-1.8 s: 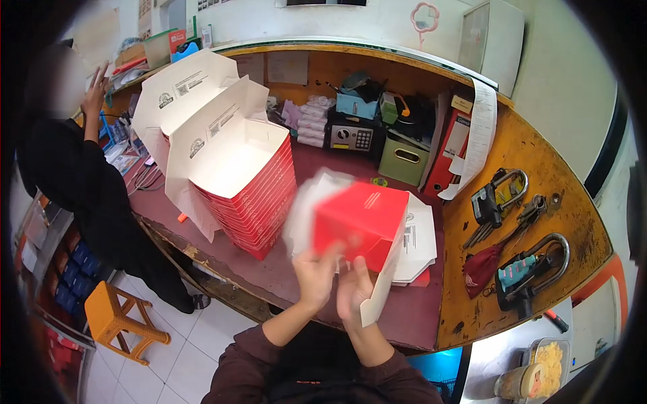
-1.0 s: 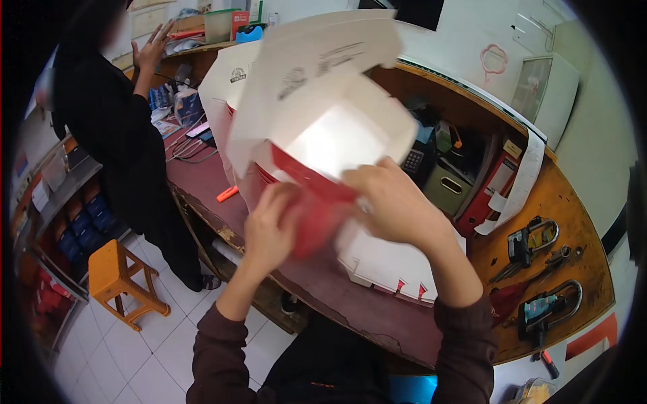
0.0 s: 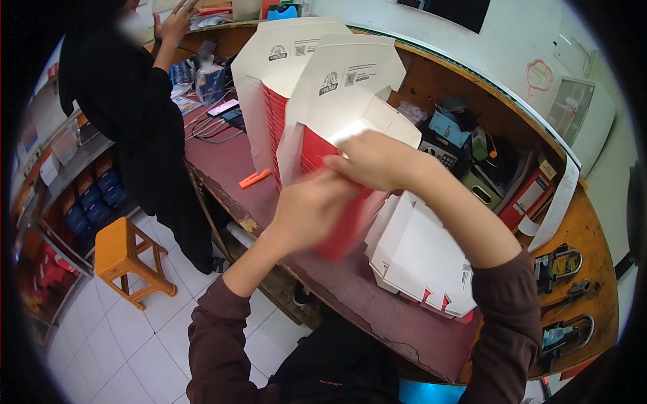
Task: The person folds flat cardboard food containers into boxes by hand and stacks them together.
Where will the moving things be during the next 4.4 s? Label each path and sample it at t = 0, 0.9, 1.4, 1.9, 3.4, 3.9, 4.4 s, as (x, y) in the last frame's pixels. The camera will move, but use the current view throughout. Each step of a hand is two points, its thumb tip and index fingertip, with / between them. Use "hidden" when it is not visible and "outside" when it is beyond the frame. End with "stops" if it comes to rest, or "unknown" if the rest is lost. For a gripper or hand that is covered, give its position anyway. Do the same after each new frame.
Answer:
red and white cardboard food box: (349, 136) (353, 155) (364, 147) (351, 150) (357, 147) stops
red and white cardboard food box: (423, 252) (423, 252) (423, 252) (423, 252) (479, 223) (504, 280) (507, 287)
left hand: (340, 196)/(350, 191) (318, 182)/(328, 167) (368, 195)/(352, 172) (348, 198)/(327, 172) (446, 234)/(449, 230) (484, 310)/(491, 292) (472, 290)/(469, 267)
right hand: (350, 171)/(357, 170) (340, 151)/(350, 155) (378, 111)/(384, 120) (371, 110)/(376, 121) (447, 290)/(437, 281) (507, 322)/(510, 321) (489, 323)/(510, 309)

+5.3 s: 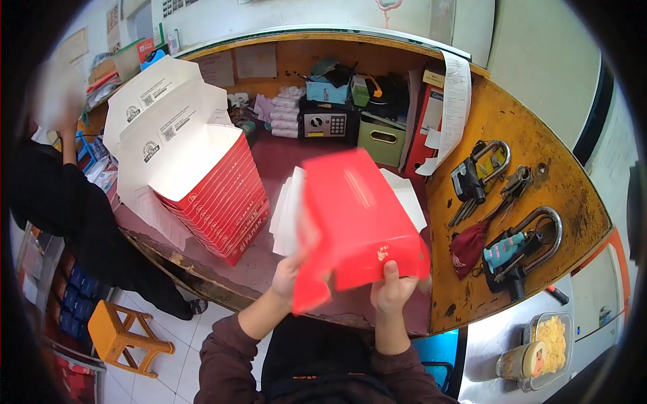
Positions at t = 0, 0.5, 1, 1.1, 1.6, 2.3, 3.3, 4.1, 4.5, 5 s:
red and white cardboard food box: (356, 220) (379, 203) (345, 204) (346, 201) (349, 225) (193, 174) (146, 163) (178, 155) (188, 158) (194, 154)
red and white cardboard food box: hidden hidden hidden hidden hidden (300, 223) (300, 223) (300, 223) (300, 223) (338, 215)
left hand: (303, 245)/(332, 252) (346, 237)/(336, 214) (341, 244)/(345, 239) (315, 229)/(335, 230) (328, 244)/(327, 251) (193, 223)/(182, 201) (170, 211)/(171, 206) (180, 199)/(161, 180) (202, 196)/(187, 193) (336, 259)/(335, 241)
right hand: (389, 258)/(397, 239) (394, 238)/(396, 219) (378, 240)/(382, 231) (377, 236)/(381, 224) (351, 252)/(374, 227) (219, 215)/(230, 199) (157, 193)/(173, 182) (197, 118)/(215, 116) (212, 113)/(228, 116) (337, 130)/(306, 140)

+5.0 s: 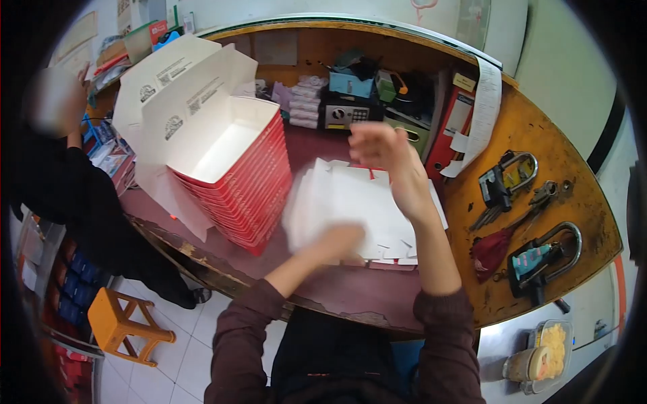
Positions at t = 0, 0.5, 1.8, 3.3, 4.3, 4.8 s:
red and white cardboard food box: (364, 212) (374, 157) (429, 235) (373, 182) (351, 212) (376, 205)
left hand: (361, 257)/(360, 239) (356, 182)/(361, 176) (374, 238)/(386, 230) (371, 254)/(377, 245) (366, 242)/(361, 222) (367, 242)/(365, 221)
right hand: (395, 129)/(356, 135) (353, 257)/(352, 253) (390, 273)/(418, 250) (451, 260)/(410, 224) (444, 245)/(409, 212) (404, 241)/(413, 237)

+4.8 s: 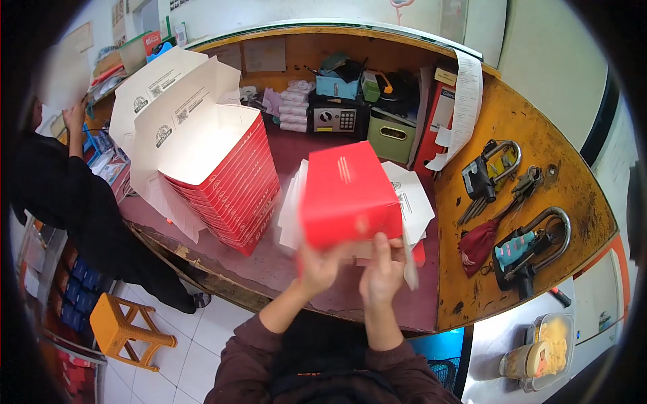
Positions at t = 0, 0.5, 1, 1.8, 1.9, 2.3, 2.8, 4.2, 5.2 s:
red and white cardboard food box: (351, 200) (371, 221) (361, 221) (148, 141) (157, 143) (159, 148) (175, 132) (208, 132) (208, 132)
red and white cardboard food box: hidden hidden hidden (350, 209) (350, 209) (350, 209) (350, 209) (350, 209) (352, 159)
left hand: (342, 236)/(338, 215) (332, 232)/(339, 242) (325, 242)/(307, 208) (183, 193)/(183, 186) (180, 192)/(182, 187) (180, 194)/(181, 188) (168, 190)/(170, 179) (342, 242)/(346, 206) (339, 187)/(341, 172)
right hand: (380, 235)/(390, 230) (375, 243)/(401, 220) (323, 251)/(329, 228) (173, 161)/(192, 144) (181, 167)/(195, 151) (189, 174)/(199, 163) (172, 161)/(177, 155) (369, 127)/(337, 135) (359, 242)/(353, 234)

